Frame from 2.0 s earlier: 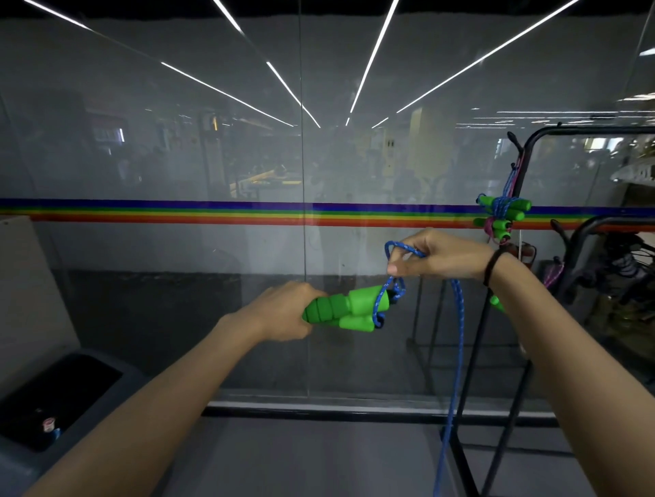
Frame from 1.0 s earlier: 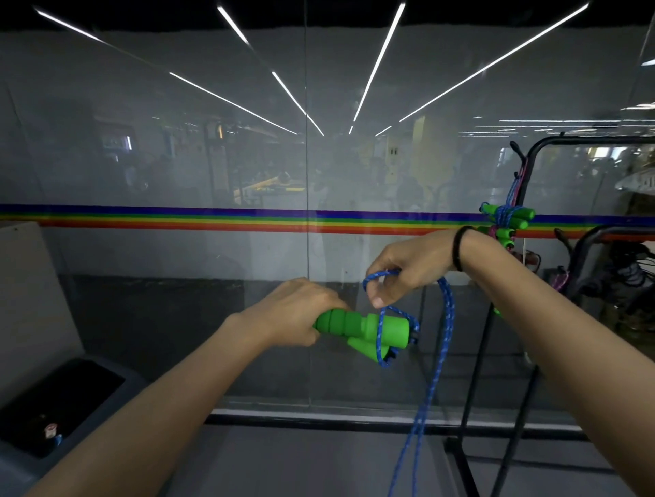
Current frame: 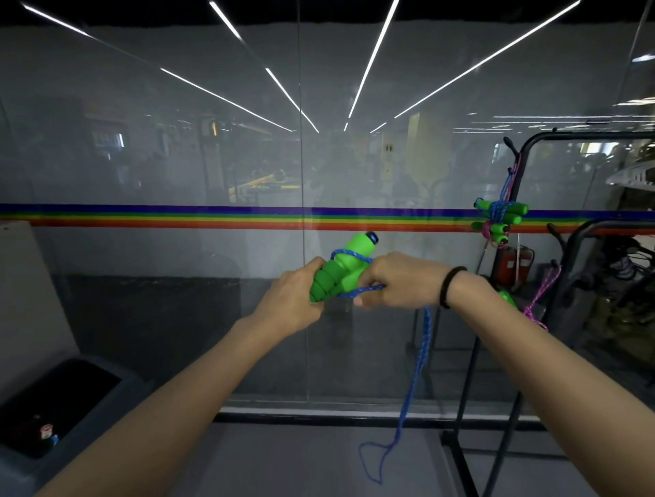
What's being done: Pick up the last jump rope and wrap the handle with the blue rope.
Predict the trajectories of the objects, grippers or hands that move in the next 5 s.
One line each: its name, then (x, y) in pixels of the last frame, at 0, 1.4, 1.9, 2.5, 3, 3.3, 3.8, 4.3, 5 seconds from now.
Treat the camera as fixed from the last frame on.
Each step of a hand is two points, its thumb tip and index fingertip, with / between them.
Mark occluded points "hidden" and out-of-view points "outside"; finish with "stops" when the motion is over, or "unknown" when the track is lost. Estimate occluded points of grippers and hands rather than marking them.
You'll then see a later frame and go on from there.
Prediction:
blue jump rope with green handles: (342, 272) (342, 287) (352, 341) (359, 296) (341, 277) (339, 329) (352, 290) (303, 252) (350, 305)
left hand: (319, 301)/(330, 279) (316, 316)/(335, 297) (315, 340)/(337, 342) (354, 341)/(354, 318) (331, 314)/(338, 283) (311, 334)/(333, 325) (349, 333)/(353, 303) (306, 283)/(293, 248) (343, 346)/(356, 294)
right hand: (351, 298)/(368, 304) (343, 320)/(366, 334) (348, 335)/(360, 328) (364, 299)/(369, 311) (343, 319)/(368, 326) (342, 317)/(349, 313) (359, 308)/(370, 317) (348, 322)/(360, 333) (372, 290)/(386, 289)

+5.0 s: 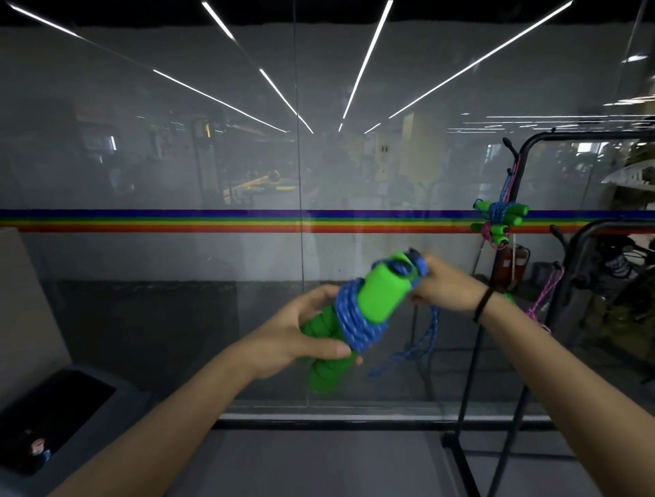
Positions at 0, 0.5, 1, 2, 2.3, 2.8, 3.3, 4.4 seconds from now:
blue jump rope with green handles: (358, 316) (323, 289) (356, 355) (333, 296) (344, 315) (356, 314) (356, 318) (336, 284)
left hand: (355, 361)/(365, 305) (339, 314)/(322, 293) (336, 378)/(351, 328) (341, 337)/(314, 288) (346, 357)/(326, 304) (369, 341)/(352, 304) (363, 317)/(352, 303) (361, 304)/(320, 262)
right hand: (380, 298)/(395, 297) (358, 319)/(377, 335) (359, 344)/(367, 336) (355, 340)/(359, 353) (360, 326)/(359, 323) (365, 270)/(349, 271) (366, 268)/(340, 257) (374, 278)/(367, 269)

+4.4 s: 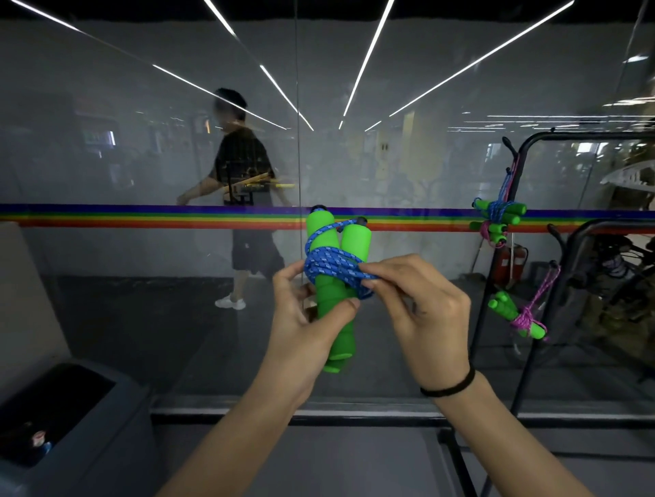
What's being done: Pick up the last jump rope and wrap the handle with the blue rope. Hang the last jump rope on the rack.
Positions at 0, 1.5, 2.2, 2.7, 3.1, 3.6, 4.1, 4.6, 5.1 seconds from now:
blue jump rope with green handles: (336, 279) (340, 293) (332, 286) (331, 307) (336, 320) (318, 338) (345, 375) (383, 376) (469, 344)
left hand: (360, 298)/(320, 256) (352, 346)/(334, 279) (336, 325)/(324, 273) (342, 331)/(329, 292) (345, 341)/(333, 306) (322, 347)/(349, 341) (364, 370)/(367, 389) (401, 339)/(372, 326) (488, 285)/(492, 287)
right hand: (373, 273)/(366, 263) (347, 320)/(363, 303) (341, 305)/(355, 302) (343, 298)/(341, 284) (342, 307)/(342, 310) (379, 247)/(377, 250) (344, 276)/(343, 280) (394, 266)/(393, 271) (485, 262)/(484, 266)

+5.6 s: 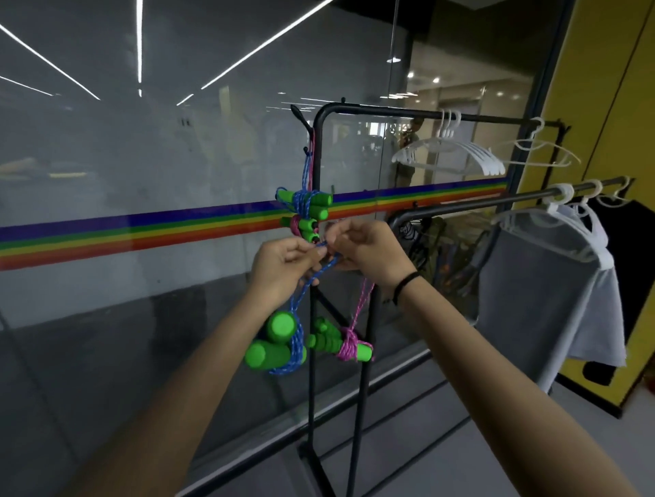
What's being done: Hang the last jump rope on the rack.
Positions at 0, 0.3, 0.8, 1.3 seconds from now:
blue jump rope with green handles: (278, 344) (316, 296) (337, 291) (344, 298)
left hand: (322, 252)/(321, 257) (343, 230)/(343, 233) (359, 247)/(367, 238) (363, 256)/(370, 254)
right hand: (331, 238)/(328, 241) (353, 221)/(349, 222) (379, 229)/(373, 231) (382, 245)/(376, 247)

